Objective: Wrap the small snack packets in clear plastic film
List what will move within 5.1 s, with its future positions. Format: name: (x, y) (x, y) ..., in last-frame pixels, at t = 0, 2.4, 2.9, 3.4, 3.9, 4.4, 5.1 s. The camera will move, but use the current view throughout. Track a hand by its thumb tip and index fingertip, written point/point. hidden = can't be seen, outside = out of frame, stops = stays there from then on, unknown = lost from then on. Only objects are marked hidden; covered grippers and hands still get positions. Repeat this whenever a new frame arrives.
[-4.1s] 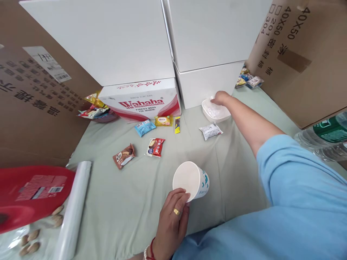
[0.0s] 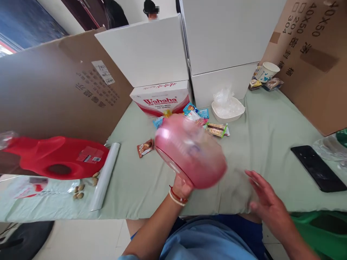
clear plastic film sheet: hidden hidden (228, 128) (180, 187) (180, 188) (183, 187) (182, 177)
right hand: (248, 200)/(248, 174) (239, 108)/(242, 106) (228, 133)/(238, 132) (184, 188)/(194, 188) (189, 201)/(192, 190) (196, 186)/(204, 184) (207, 184)/(214, 185)

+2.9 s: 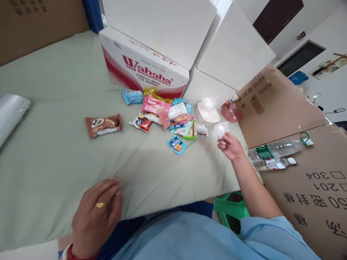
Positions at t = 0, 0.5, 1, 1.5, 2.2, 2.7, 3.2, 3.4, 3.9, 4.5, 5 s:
clear plastic film sheet: (220, 131) (170, 178) (167, 181) (166, 180) (167, 169) (173, 167) (161, 180) (159, 179) (155, 182) (160, 181) (166, 180)
left hand: (121, 193)/(124, 187) (165, 178)/(161, 177) (165, 173)/(158, 173) (145, 177)/(138, 172) (136, 187)/(131, 189) (136, 173)/(142, 169) (106, 220)/(117, 212) (106, 218)/(117, 211) (133, 220)/(135, 219) (157, 198)/(153, 190) (157, 187)/(158, 187)
right hand: (221, 134)/(225, 136) (181, 178)/(184, 179) (177, 193)/(178, 182) (186, 177)/(188, 176) (193, 176)/(195, 177) (202, 174)/(203, 174) (197, 183)/(196, 180) (169, 204)/(167, 196) (165, 196)/(165, 200) (167, 204)/(163, 203) (165, 197)/(164, 199)

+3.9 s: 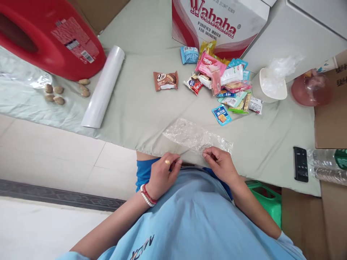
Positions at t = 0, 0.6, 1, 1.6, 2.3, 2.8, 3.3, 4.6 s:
clear plastic film sheet: (197, 139) (203, 140) (208, 140) (206, 146) (222, 141) (214, 139) (211, 142) (212, 142)
left hand: (179, 159)/(179, 159) (199, 151)/(194, 145) (201, 142)/(199, 145) (196, 145)/(192, 142) (221, 157)/(227, 150) (198, 141)/(200, 136) (180, 143)/(189, 138) (173, 150)/(188, 143)
right hand: (203, 154)/(202, 157) (205, 159)/(202, 158) (204, 154)/(203, 156) (220, 143)/(219, 147) (224, 139)/(227, 142) (233, 141)/(234, 145) (245, 148)/(245, 152) (202, 159)/(194, 154)

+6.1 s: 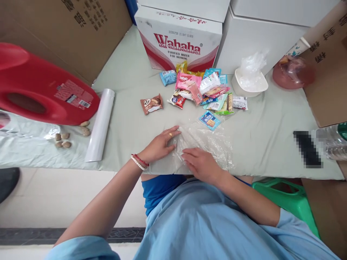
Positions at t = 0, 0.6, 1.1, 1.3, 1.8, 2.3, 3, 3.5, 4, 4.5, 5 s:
clear plastic film sheet: (202, 147) (200, 150) (195, 148) stops
green-edged wafer bar packet: hidden hidden hidden hidden (240, 122) (245, 135) (245, 141) (196, 141) (211, 138) (192, 140) (191, 140)
green-edged wafer bar packet: hidden hidden hidden hidden (249, 117) (252, 132) (255, 133) stops
left hand: (175, 145)/(182, 133) (182, 134)/(182, 131) (183, 137)/(182, 124) (183, 138)/(183, 124) (182, 137)/(183, 123) (183, 136)/(182, 123) (182, 136)/(182, 125) stops
right hand: (184, 163)/(178, 159) (165, 184)/(162, 179) (232, 133)/(232, 126) (227, 116)/(234, 108) (249, 125)/(251, 115) (251, 141)/(253, 132) (245, 146)/(247, 137) (200, 147)/(195, 136) (211, 144)/(207, 134) (195, 147)/(190, 137) (195, 147)/(191, 137)

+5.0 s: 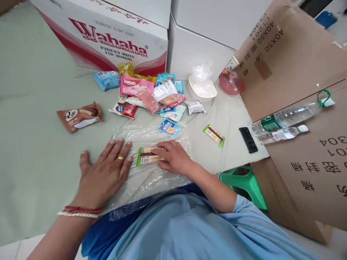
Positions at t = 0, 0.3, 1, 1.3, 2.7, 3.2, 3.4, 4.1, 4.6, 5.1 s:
clear plastic film sheet: (150, 164) (150, 164) (150, 164) (150, 164) (150, 164) (150, 164) (150, 164) (150, 164) (158, 160) (152, 150)
green-edged wafer bar packet: (214, 135) (214, 133) (169, 149) (158, 152) (157, 154) (157, 154) (157, 154) (155, 157) stops
left hand: (130, 159)/(133, 141) (131, 160)/(133, 143) (126, 159)/(128, 143) (127, 160)/(128, 143) (127, 160)/(129, 142) (127, 160)/(129, 143) (127, 160)/(129, 142) (116, 166)/(115, 147) (120, 210)/(130, 205) (111, 156)/(111, 158)
right hand: (157, 163)/(150, 152) (197, 143)/(199, 131) (172, 158)/(169, 145) (158, 165)/(152, 147) (157, 163)/(152, 150) (158, 163)/(151, 151) (157, 163)/(150, 151) (160, 164)/(155, 150) (189, 184)/(181, 181) (181, 141)/(179, 142)

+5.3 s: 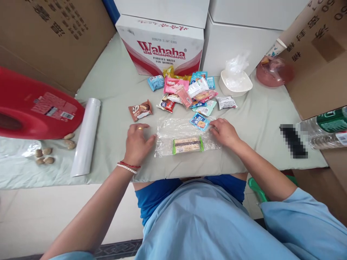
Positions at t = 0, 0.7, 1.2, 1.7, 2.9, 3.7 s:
clear plastic film sheet: (187, 139) (188, 140) (190, 145) (190, 145) (183, 144) (184, 146)
left hand: (151, 133)/(149, 128) (185, 147)/(186, 142) (175, 152)/(177, 155) (167, 147)/(164, 146) (185, 159)/(189, 149) (180, 147)/(176, 148)
right hand: (212, 128)/(209, 125) (184, 123)/(183, 124) (191, 151)/(178, 145) (187, 158)/(178, 153) (186, 141)/(187, 143) (189, 149)/(184, 148)

